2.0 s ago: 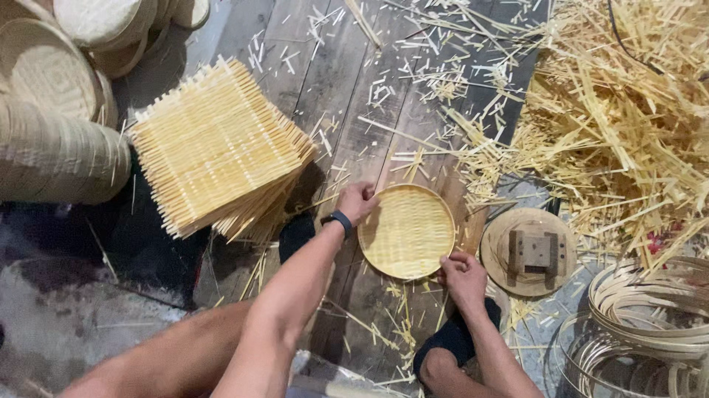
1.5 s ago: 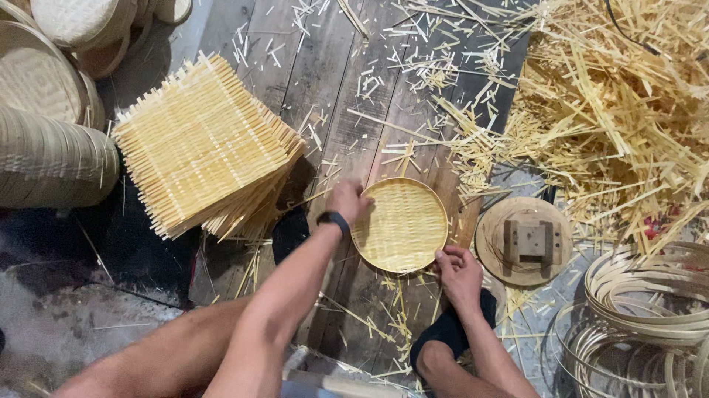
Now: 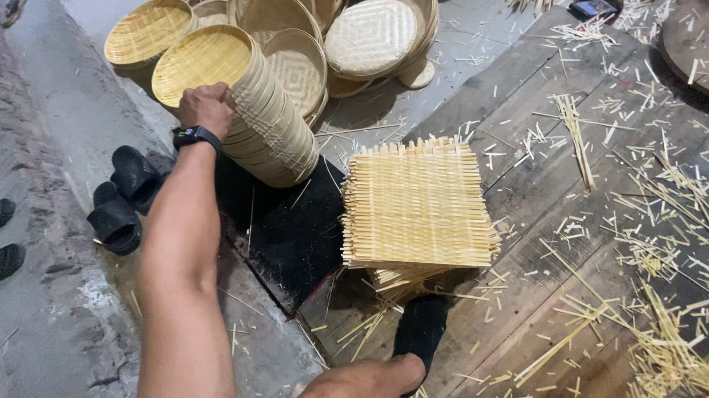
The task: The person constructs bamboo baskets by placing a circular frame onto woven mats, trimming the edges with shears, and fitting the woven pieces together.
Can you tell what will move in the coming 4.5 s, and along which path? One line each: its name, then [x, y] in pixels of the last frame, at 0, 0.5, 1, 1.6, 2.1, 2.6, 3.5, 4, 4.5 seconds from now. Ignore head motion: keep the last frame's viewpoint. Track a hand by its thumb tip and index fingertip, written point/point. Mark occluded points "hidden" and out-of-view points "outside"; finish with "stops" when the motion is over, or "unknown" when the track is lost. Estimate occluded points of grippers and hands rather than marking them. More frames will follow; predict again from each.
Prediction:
round woven bamboo tray: [202, 65] [199, 65] [196, 79] hidden hidden hidden hidden hidden hidden
woven bamboo mat: [417, 206] [417, 206] [414, 213] [424, 175] [564, 190] outside [602, 397] outside outside
left hand: [220, 101]/[225, 93] [221, 100]/[222, 91] [407, 269]/[403, 227] [373, 195]/[378, 186] [482, 189]/[486, 177] [666, 328]/[670, 324] [529, 333]/[521, 319] [539, 341]/[515, 297] [529, 314]/[513, 280]

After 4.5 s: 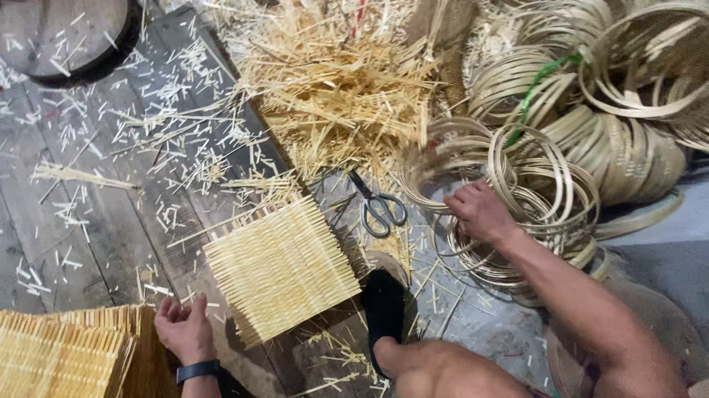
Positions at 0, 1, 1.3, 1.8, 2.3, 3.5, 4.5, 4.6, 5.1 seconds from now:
thin bamboo hoop: hidden hidden hidden hidden hidden [231, 295] [240, 282] [243, 285] [253, 248]
bundle of bamboo hoops: [454, 164] [579, 169] [553, 178] [520, 174] stops
left hand: [202, 297]/[170, 302] [193, 298]/[173, 297] [192, 298]/[172, 297] [186, 308]/[169, 309] [200, 259]/[176, 249] [178, 262]/[220, 310] [120, 269]/[133, 297] [122, 271]/[136, 295] [179, 270]/[184, 268]
right hand: [461, 211]/[448, 202] [543, 214]/[544, 209] [528, 210]/[529, 208] [591, 136]/[612, 117] [443, 201]/[440, 177] [227, 297]/[244, 291] [263, 182]/[286, 211] [268, 179]/[282, 210] [294, 218]/[296, 207]

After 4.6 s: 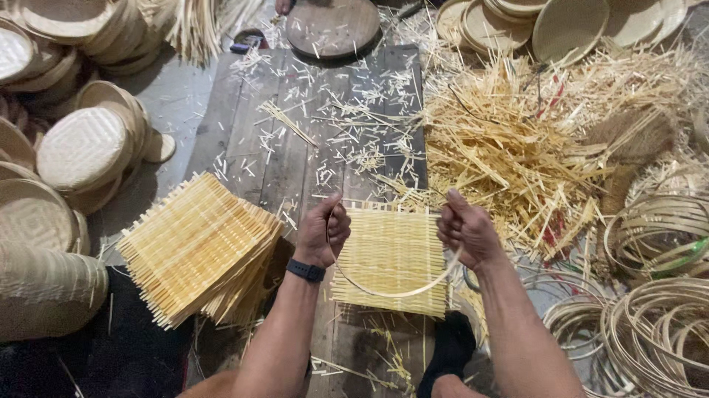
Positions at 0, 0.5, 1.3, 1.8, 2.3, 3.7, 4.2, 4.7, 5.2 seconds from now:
round wooden mold with legs: hidden hidden hidden hidden hidden [386, 246] [375, 258] [387, 242] [388, 251]
woven bamboo mat: [390, 259] [390, 259] [390, 259] [390, 259] [385, 246] [387, 235] [387, 250] [401, 228] [402, 243]
thin bamboo hoop: [394, 250] [390, 234] [383, 255] [388, 257] [384, 257] [386, 246] [375, 259] [387, 243] [388, 252]
metal shears: [483, 254] [483, 254] [483, 254] [483, 254] [483, 254] hidden [475, 250] [466, 269] [433, 257]
left hand: [334, 192]/[332, 211] [337, 216]/[339, 217] [343, 249]/[339, 245] [346, 251]/[341, 248] [346, 251]/[341, 248] [396, 225]/[383, 200] [372, 305]/[366, 270] [400, 269]/[378, 219] [411, 265]/[384, 227]
right hand: [459, 191]/[451, 217] [434, 232]/[436, 226] [422, 252]/[430, 248] [426, 254]/[431, 254] [419, 251]/[425, 249] [436, 221]/[439, 213] [473, 272]/[486, 269] [459, 285]/[457, 287] [447, 273]/[455, 264]

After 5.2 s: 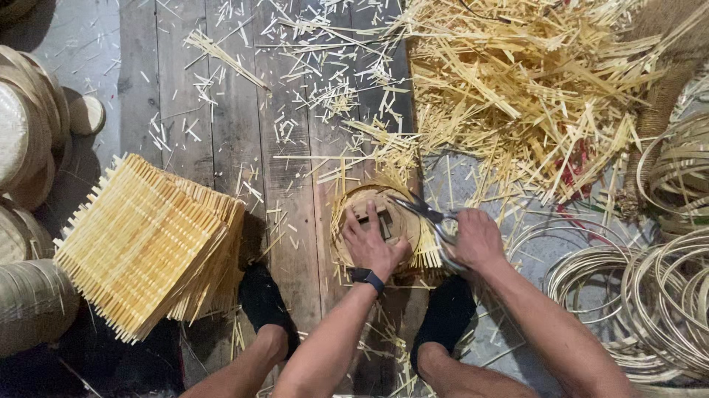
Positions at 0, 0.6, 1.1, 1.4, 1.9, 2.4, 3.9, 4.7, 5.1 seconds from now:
round wooden mold with legs: [377, 224] [381, 229] [383, 233] [380, 233] [381, 233] [378, 235] stops
metal shears: [434, 221] [444, 213] [433, 210] [441, 213] [427, 208] [439, 213] [440, 217] [442, 221] [453, 200]
left hand: [406, 237]/[368, 197] [397, 254]/[388, 203] [411, 220]/[371, 204] [406, 236]/[378, 208] [399, 257]/[392, 219] [401, 246]/[386, 212] [405, 245]/[379, 211] [393, 268]/[398, 233] [397, 259]/[400, 237]
right hand: [453, 235]/[465, 222] [451, 221]/[470, 213] [447, 221]/[464, 211] [449, 218]/[465, 212] [443, 217]/[457, 210] [457, 221]/[465, 218] [447, 223]/[462, 222] [455, 228]/[468, 230] [455, 212]/[469, 215]

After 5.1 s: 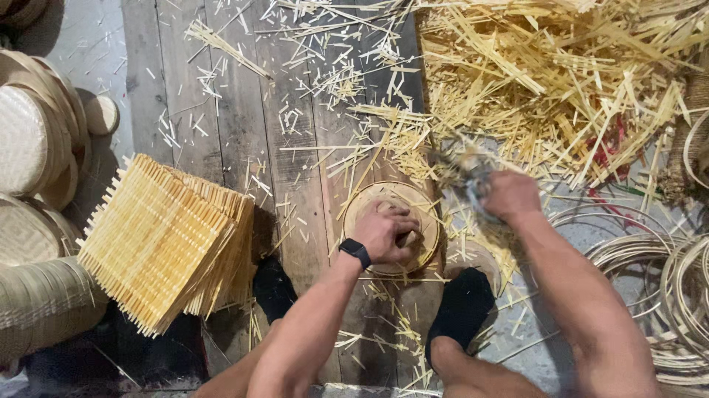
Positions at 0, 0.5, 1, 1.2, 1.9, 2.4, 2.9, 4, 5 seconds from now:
round wooden mold with legs: [390, 228] [394, 231] [398, 238] [397, 235] [398, 221] [408, 226] [408, 236] [484, 259] [385, 219]
woven bamboo mat: [390, 228] [396, 232] [400, 239] [398, 235] [398, 221] [402, 222] [396, 229] [258, 109] [263, 102]
thin bamboo hoop: [390, 228] [396, 232] [400, 239] [398, 235] [398, 221] [404, 224] [397, 231] [258, 109] [263, 102]
metal shears: [470, 180] [514, 175] stops
left hand: [410, 247]/[412, 223] [379, 180]/[370, 196] [374, 187]/[368, 187] [354, 223]/[346, 223] [386, 260]/[390, 257] [397, 262]/[382, 222] [380, 236]/[380, 218] [271, 143]/[276, 145] [219, 260]/[184, 245]
right hand: [473, 193]/[488, 195] [433, 213]/[438, 209] [433, 220]/[439, 219] [439, 244]/[439, 243] [434, 245]/[435, 247] [416, 245]/[433, 219] [415, 251]/[425, 229] [511, 268]/[505, 244] [433, 247]/[430, 251]

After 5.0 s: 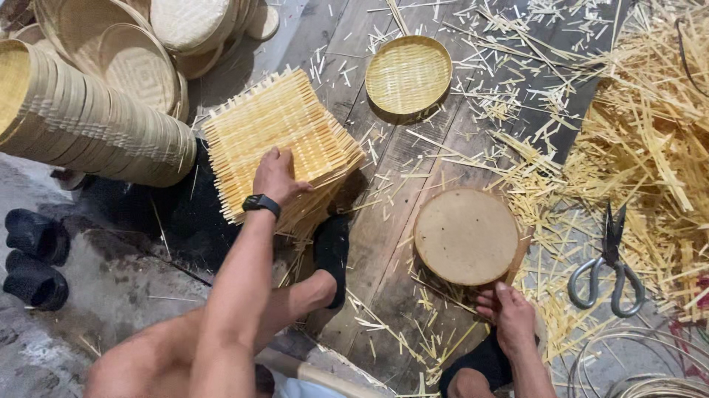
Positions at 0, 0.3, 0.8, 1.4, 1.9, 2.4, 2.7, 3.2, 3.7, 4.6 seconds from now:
woven bamboo mat: [275, 144] [270, 134] [478, 242] [487, 235] stops
thin bamboo hoop: [637, 373] [637, 373] [637, 373] [637, 373] outside [554, 273] [518, 286] [567, 221] [500, 238] [470, 226]
left hand: [314, 189]/[291, 160] [283, 144]/[280, 138] [462, 299]/[468, 284] [429, 226]/[417, 212] [435, 204]/[403, 175] [497, 194]/[511, 207] [486, 214]/[482, 232] [579, 310]/[572, 298] [441, 162]/[443, 185] [423, 207]/[421, 200]
right hand: [502, 285]/[491, 286] [508, 289]/[496, 289] [512, 268]/[516, 261] [557, 292]/[579, 289] outside/[666, 395] [690, 322]/[653, 306] [640, 271]/[623, 295] [667, 267]/[624, 260] [629, 210]/[597, 244] [530, 243]/[536, 241]

